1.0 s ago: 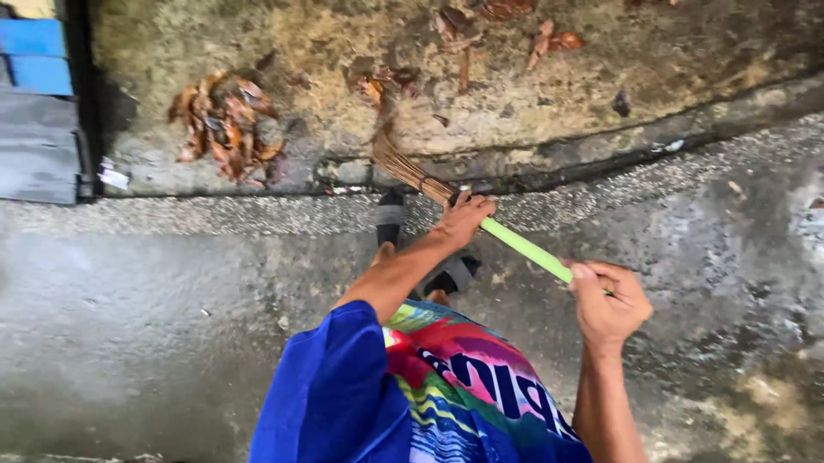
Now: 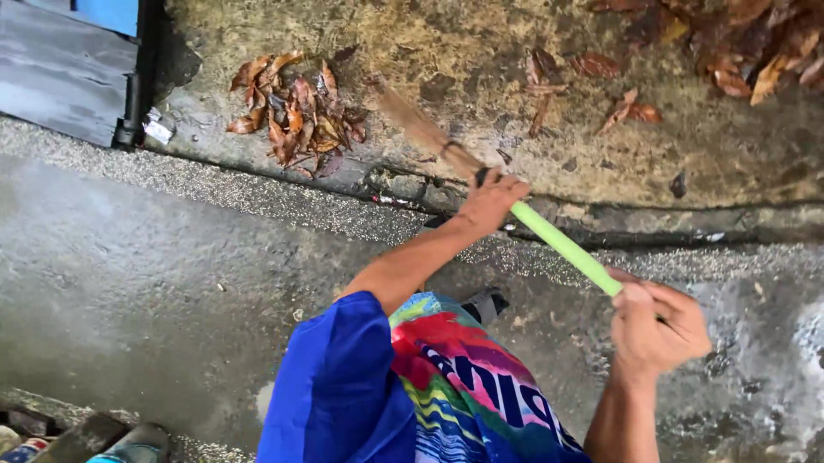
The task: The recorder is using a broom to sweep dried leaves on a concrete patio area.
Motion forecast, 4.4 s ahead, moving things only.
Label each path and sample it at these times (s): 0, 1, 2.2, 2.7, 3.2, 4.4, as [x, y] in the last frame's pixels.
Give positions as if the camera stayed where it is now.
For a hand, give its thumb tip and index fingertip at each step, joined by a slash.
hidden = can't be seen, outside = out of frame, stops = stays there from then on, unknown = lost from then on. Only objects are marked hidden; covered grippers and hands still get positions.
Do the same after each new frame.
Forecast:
stick broom with green handle: [505, 199] [433, 200] [606, 236] [585, 216] [631, 211] [500, 201]
small pile of brown leaves: [296, 111] [273, 111] [329, 115] stops
dark brown leaf: [542, 67] [542, 67] [542, 67] [526, 70] [496, 83] hidden
left hand: [498, 204]/[522, 190] [433, 204]/[455, 188] [578, 232]/[612, 224] [575, 216]/[589, 203] [614, 203]/[649, 205] [487, 194]/[513, 186]
right hand: [632, 283]/[635, 283] [531, 233]/[535, 223] [787, 360]/[789, 355] [716, 305]/[722, 304] [782, 338]/[786, 332] [646, 269]/[646, 265]

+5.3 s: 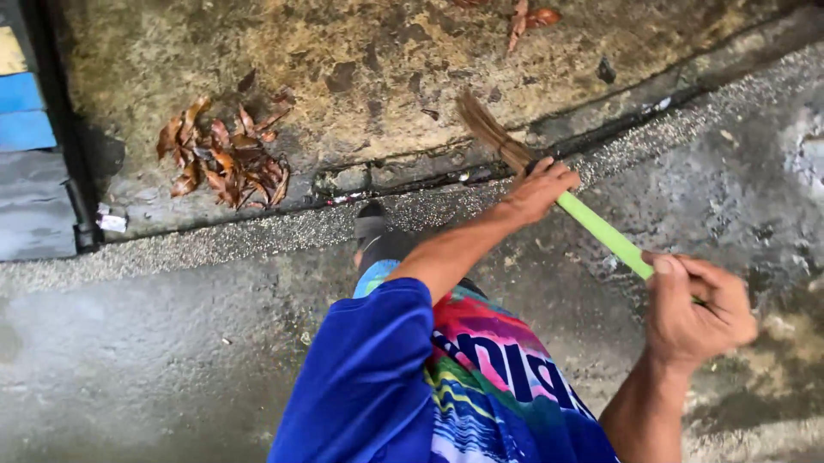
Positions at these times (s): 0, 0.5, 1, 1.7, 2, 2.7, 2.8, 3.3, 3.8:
stick broom with green handle: [556, 193] [564, 218] [521, 224] [536, 210] [451, 213] [420, 200] [412, 196] [370, 202] [387, 175]
small pile of brown leaves: [223, 154] [223, 154] [223, 154] [223, 154] [223, 154] [223, 154] [213, 161] [187, 178] [204, 180]
left hand: [553, 192]/[570, 185] [552, 223]/[582, 212] [520, 224]/[523, 223] [528, 212]/[541, 206] [445, 219]/[463, 204] [418, 201]/[435, 186] [412, 199]/[429, 181] [382, 199]/[396, 183] [392, 171]/[410, 153]
right hand: [671, 258]/[673, 262] [735, 307]/[729, 308] [638, 265]/[638, 269] [665, 265]/[667, 271] [560, 236]/[562, 234] [510, 215]/[513, 214] [521, 213]/[520, 213] [460, 200]/[462, 197] [466, 183]/[472, 179]

